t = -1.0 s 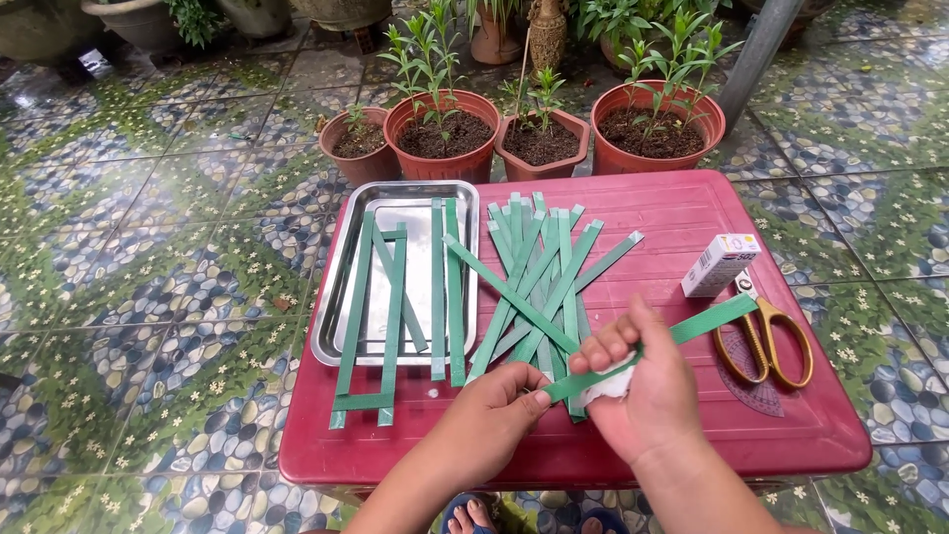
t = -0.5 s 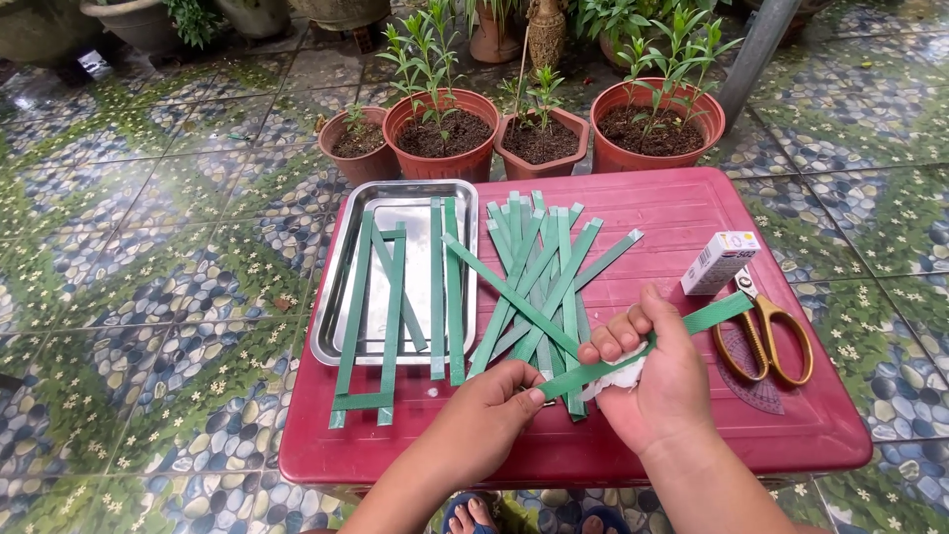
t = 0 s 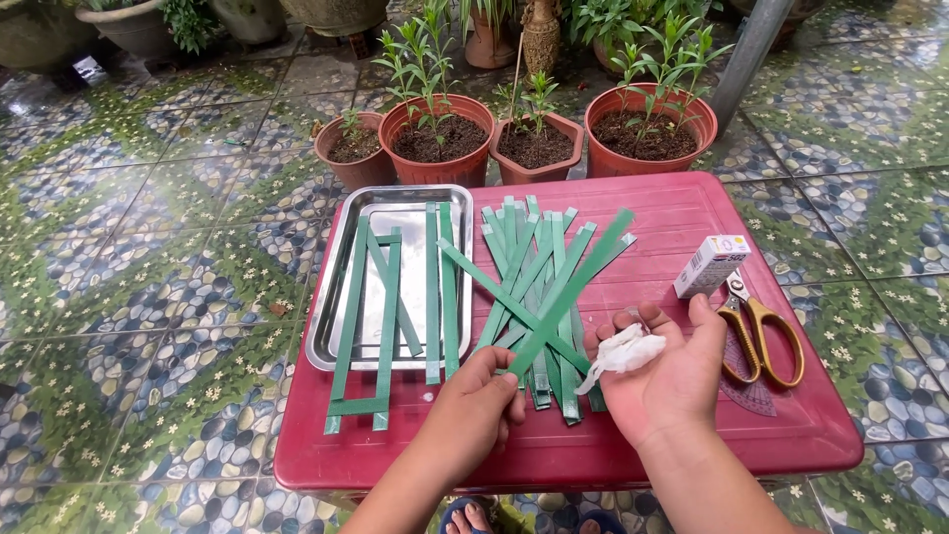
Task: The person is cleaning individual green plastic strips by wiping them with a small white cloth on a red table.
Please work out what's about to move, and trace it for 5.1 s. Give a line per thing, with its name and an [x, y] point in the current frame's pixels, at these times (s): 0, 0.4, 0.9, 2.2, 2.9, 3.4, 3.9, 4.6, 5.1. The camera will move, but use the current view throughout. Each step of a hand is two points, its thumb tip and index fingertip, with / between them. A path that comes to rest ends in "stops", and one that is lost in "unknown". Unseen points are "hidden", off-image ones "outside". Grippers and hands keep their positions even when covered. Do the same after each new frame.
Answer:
small white cloth: [624, 353] [619, 360] [619, 363] [619, 365] [620, 366] [620, 365] [620, 363] [618, 365] [605, 361]
green plastic strip: [568, 294] [545, 313] stops
green plastic strip: [351, 307] [351, 307] [351, 307] [345, 300] [358, 299] [369, 301] [371, 281] [378, 274] [557, 276]
green strip frame with crosspieces: [366, 331] [366, 331] [366, 331] [367, 303] [379, 307] [379, 329] stops
left hand: [508, 378]/[525, 372] [494, 358]/[507, 344] [382, 344]/[401, 340] [372, 349]/[363, 341] [368, 327]/[372, 315] [391, 332]/[369, 323] [372, 314]/[350, 284] [365, 308]/[360, 303] [514, 360]/[539, 381]
right hand: [697, 296]/[649, 313] [662, 305]/[635, 317] [654, 307]/[634, 320] [652, 310]/[635, 321] [653, 311]/[634, 319] [651, 312]/[632, 319] [652, 310]/[633, 318] [644, 314]/[630, 320] [633, 306]/[607, 308]

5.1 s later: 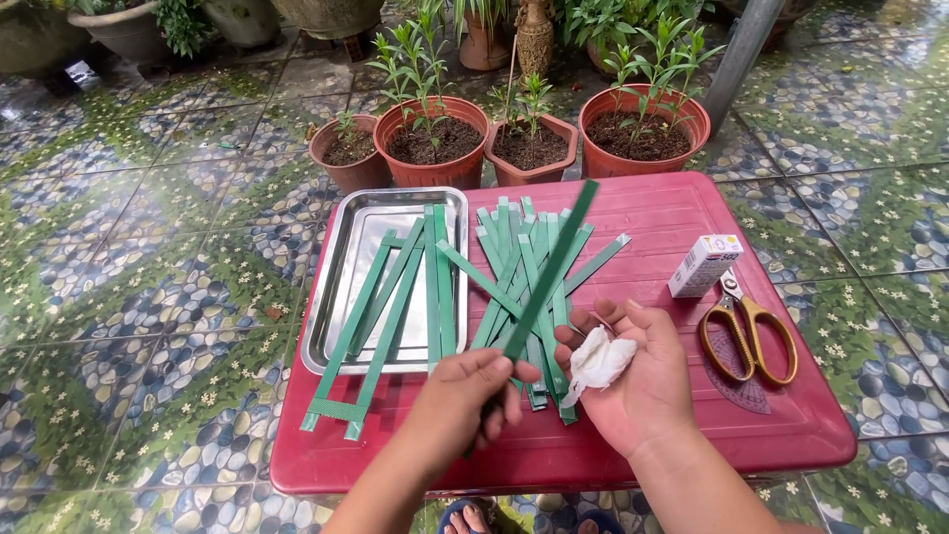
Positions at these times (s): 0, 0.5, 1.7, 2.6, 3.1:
small white cloth: [599, 360] [678, 357] [665, 359] [645, 363] [635, 367]
green plastic strip: [549, 276] [637, 369] [662, 340] [652, 326] [634, 293]
left hand: [509, 360]/[534, 381] [549, 426]/[555, 466] [504, 370]/[536, 359] [513, 366]/[523, 363] [532, 394]/[527, 387]
right hand: [626, 305]/[600, 308] [698, 267]/[699, 297] [712, 294]/[704, 298] [660, 283]/[652, 303] [624, 280]/[621, 292]

